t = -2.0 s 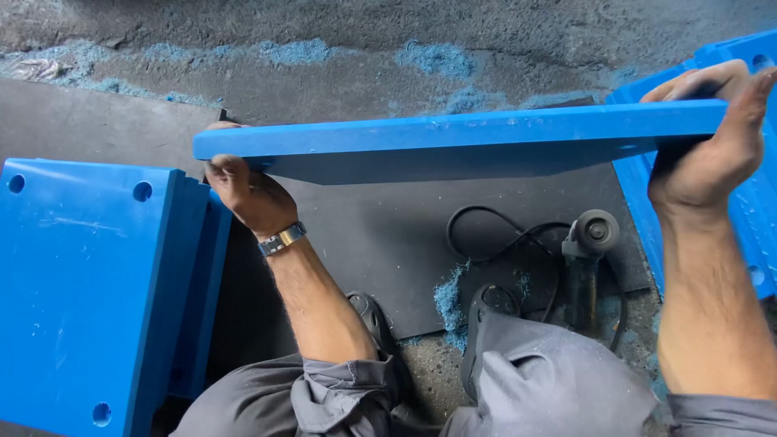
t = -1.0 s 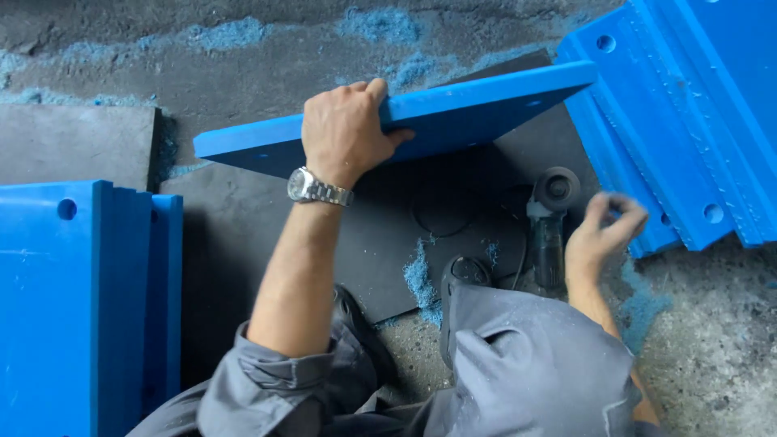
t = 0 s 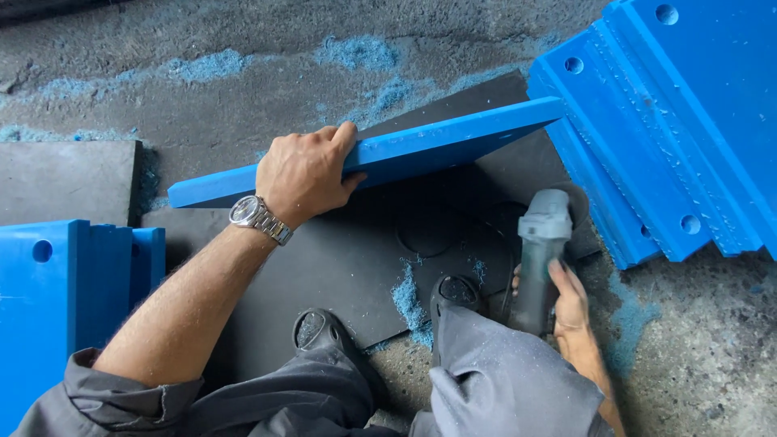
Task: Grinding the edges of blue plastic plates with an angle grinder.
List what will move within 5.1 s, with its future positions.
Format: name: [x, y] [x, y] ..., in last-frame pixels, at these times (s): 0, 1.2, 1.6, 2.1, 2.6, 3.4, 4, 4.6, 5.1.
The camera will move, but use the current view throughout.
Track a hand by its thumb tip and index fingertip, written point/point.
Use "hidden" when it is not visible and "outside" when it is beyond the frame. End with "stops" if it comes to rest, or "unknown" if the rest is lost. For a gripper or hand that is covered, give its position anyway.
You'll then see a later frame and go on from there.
blue plastic plate: [379, 155] [381, 175] [377, 173] [374, 172] [367, 167] [356, 166] [352, 160] [297, 176] [359, 158]
angle grinder: [540, 257] [601, 226] [523, 235] [482, 240] [547, 249] [269, 268] [222, 285] outside outside
left hand: [362, 177]/[339, 147] [362, 193]/[348, 166] [356, 189]/[346, 163] [353, 189]/[342, 160] [353, 188]/[326, 163] [269, 204]/[218, 185] [250, 202]/[202, 182] [247, 200]/[204, 185] [243, 200]/[199, 185]
right hand: [544, 269]/[532, 256] [597, 226]/[574, 208] [530, 247]/[509, 225] [492, 243]/[476, 227] [580, 210]/[555, 199] [431, 212]/[422, 201] [467, 191]/[453, 184] [334, 226]/[334, 210] [277, 228]/[289, 215]

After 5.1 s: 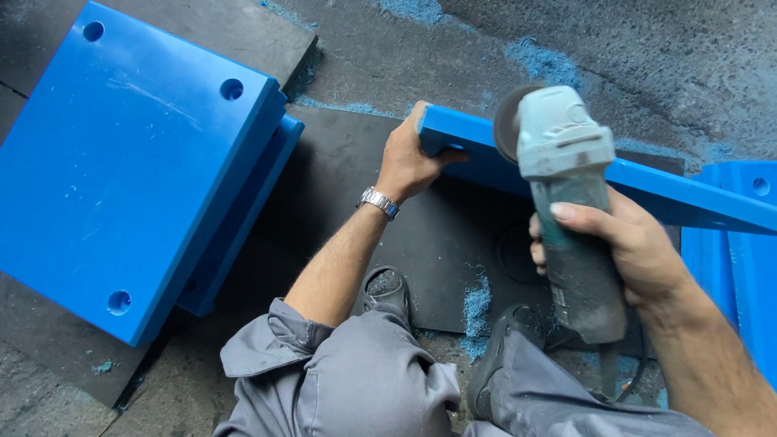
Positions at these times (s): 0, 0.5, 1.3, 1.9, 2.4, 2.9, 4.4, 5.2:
blue plastic plate: [622, 188] [590, 186] [591, 184] [589, 187] [574, 186] [563, 188] [580, 159] [577, 187]
angle grinder: [571, 209] [491, 200] [525, 247] [565, 273] [729, 319] [730, 327] outside outside
left hand: [466, 156]/[442, 121] [458, 151]/[442, 107] [464, 157]/[445, 127] [462, 166]/[443, 131] [459, 167]/[440, 135] [457, 167]/[440, 134] [722, 195]/[769, 154] [486, 181]/[444, 130]
right hand: [563, 213]/[544, 202] [479, 199]/[473, 191] [524, 236]/[506, 226] [579, 253]/[542, 243] [766, 301]/[701, 283] [767, 313]/[696, 297] outside outside

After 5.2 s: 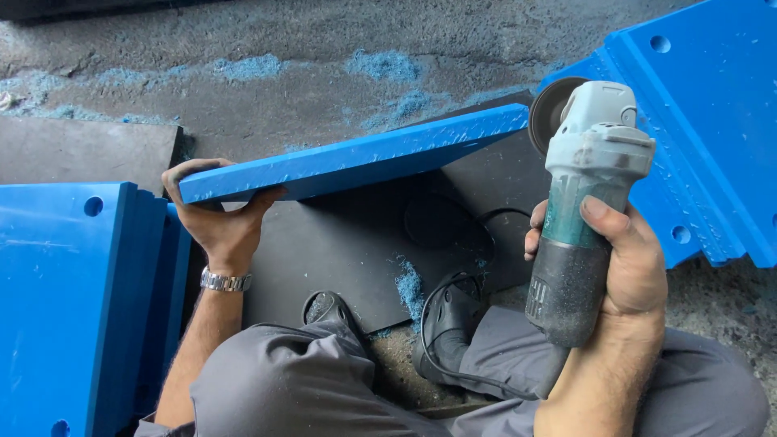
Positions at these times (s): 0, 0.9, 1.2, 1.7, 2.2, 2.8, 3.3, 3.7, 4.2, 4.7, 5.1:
blue plastic plate: [358, 158] [358, 159] [362, 160] [359, 162] [353, 164] [342, 161] [364, 158] [357, 166] [366, 162] [364, 165] [359, 170]
angle grinder: [583, 209] [584, 212] [479, 240] [497, 232] [508, 230] [402, 257] [298, 277] [253, 288] [237, 307] [550, 242] [434, 274]
left hand: [282, 188]/[208, 167] [291, 189]/[219, 170] [290, 190]/[217, 172] [290, 190]/[218, 170] [285, 189]/[217, 166] [265, 192]/[215, 170] [266, 195]/[222, 176] [264, 197]/[222, 175] [269, 197]/[226, 175] [285, 200]/[240, 180] [290, 208]/[244, 183]
right hand: [593, 204]/[558, 186] [595, 199]/[560, 190] [473, 239]/[461, 220] [495, 224]/[480, 204] [508, 217]/[489, 201] [389, 244]/[385, 227] [274, 281]/[290, 251] [222, 295]/[246, 266] [205, 293]/[226, 274] [567, 205]/[524, 201] [435, 251]/[419, 244]

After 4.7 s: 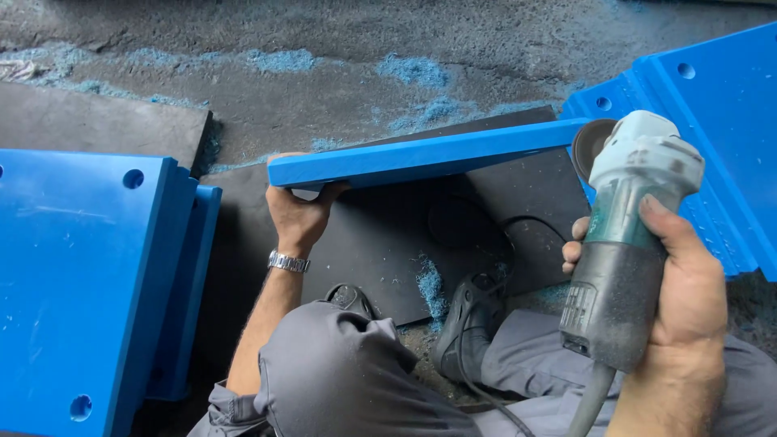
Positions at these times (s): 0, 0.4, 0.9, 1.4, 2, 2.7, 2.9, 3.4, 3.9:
blue plastic plate: [427, 158] [421, 162] [420, 159] [416, 159] [415, 163] [415, 165] [422, 167] [424, 106] [399, 152]
angle grinder: [628, 237] [522, 258] [668, 234] [624, 233] [633, 234] [564, 258] [676, 251] [715, 248] [697, 240]
left hand: [347, 186]/[310, 162] [352, 193]/[314, 165] [351, 188]/[314, 161] [352, 188]/[313, 159] [349, 189]/[316, 161] [351, 191]/[318, 163] [354, 192]/[324, 165] [354, 90]/[324, 58] [530, 136]/[528, 109]
right hand: [654, 202]/[600, 199] [532, 234]/[501, 231] [699, 216]/[638, 209] [645, 223]/[594, 213] [657, 222]/[605, 211] [577, 237]/[538, 230] [711, 221]/[641, 225] [767, 230]/[694, 222] [744, 217]/[673, 222]

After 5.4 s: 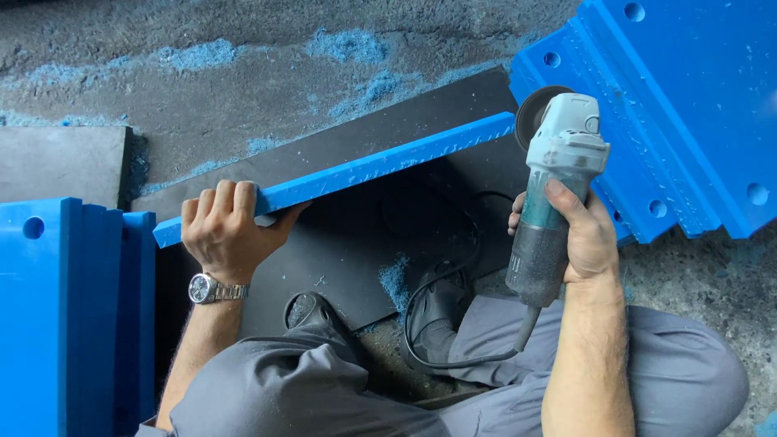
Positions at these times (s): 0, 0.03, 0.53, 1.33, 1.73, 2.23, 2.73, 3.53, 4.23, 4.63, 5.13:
blue plastic plate: [340, 177] [340, 177] [341, 177] [342, 176] [342, 178] [337, 182] [346, 182] [337, 163] [320, 173] [336, 166] [316, 164]
angle grinder: [551, 197] [551, 197] [550, 200] [488, 225] [542, 212] [501, 220] [468, 251] [413, 240] [370, 242] [417, 230] [417, 221]
left hand: [302, 206]/[250, 205] [302, 206]/[250, 205] [304, 203]/[250, 202] [301, 204]/[250, 200] [303, 202]/[252, 198] [303, 205]/[250, 206] [305, 207]/[258, 208] [262, 197]/[213, 183] [248, 204]/[202, 187] [252, 204]/[200, 184] [236, 208]/[160, 198]
right hand: [552, 184]/[536, 178] [552, 183]/[536, 178] [548, 188]/[534, 181] [479, 219]/[470, 205] [537, 196]/[522, 190] [496, 209]/[482, 203] [466, 224]/[447, 229] [400, 234]/[399, 224] [358, 239]/[364, 223] [410, 215]/[407, 211] [409, 203]/[400, 204]

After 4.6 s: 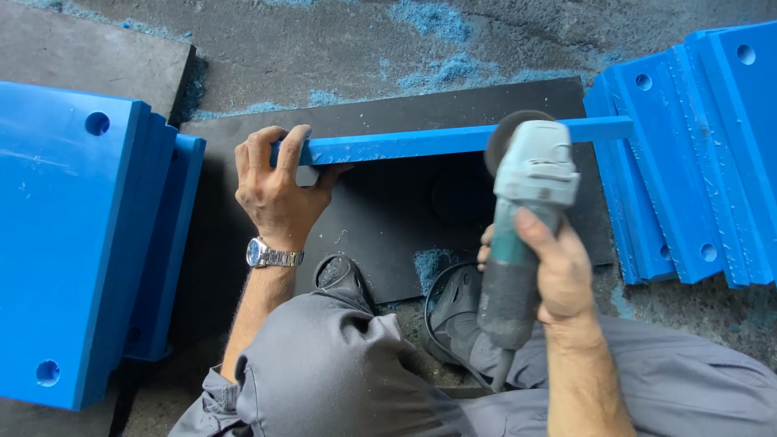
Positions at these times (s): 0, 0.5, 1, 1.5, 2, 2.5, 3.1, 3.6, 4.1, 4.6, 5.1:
blue plastic plate: [439, 142] [423, 135] [428, 130] [423, 137] [423, 138] [423, 135] [437, 135] [443, 139] [431, 141] [449, 110] [407, 66]
angle grinder: [524, 228] [527, 219] [430, 224] [346, 225] [313, 226] [320, 226] [340, 240] [546, 209] [571, 226] [758, 229] [758, 230]
left hand: [338, 159]/[303, 126] [325, 160]/[260, 130] [310, 157]/[269, 131] [301, 158]/[256, 133] [298, 158]/[256, 131] [303, 158]/[259, 132] [309, 162]/[272, 139] [322, 164]/[280, 143] [321, 163]/[283, 140] [337, 110]/[298, 78] [584, 37]/[604, 10]
right hand: [531, 211]/[509, 206] [532, 199]/[505, 197] [413, 216]/[410, 208] [315, 223]/[328, 210] [288, 226]/[303, 211] [292, 219]/[302, 211] [322, 210]/[320, 213] [568, 175]/[528, 176] [589, 196]/[544, 200] outside/[740, 199] outside/[739, 199]

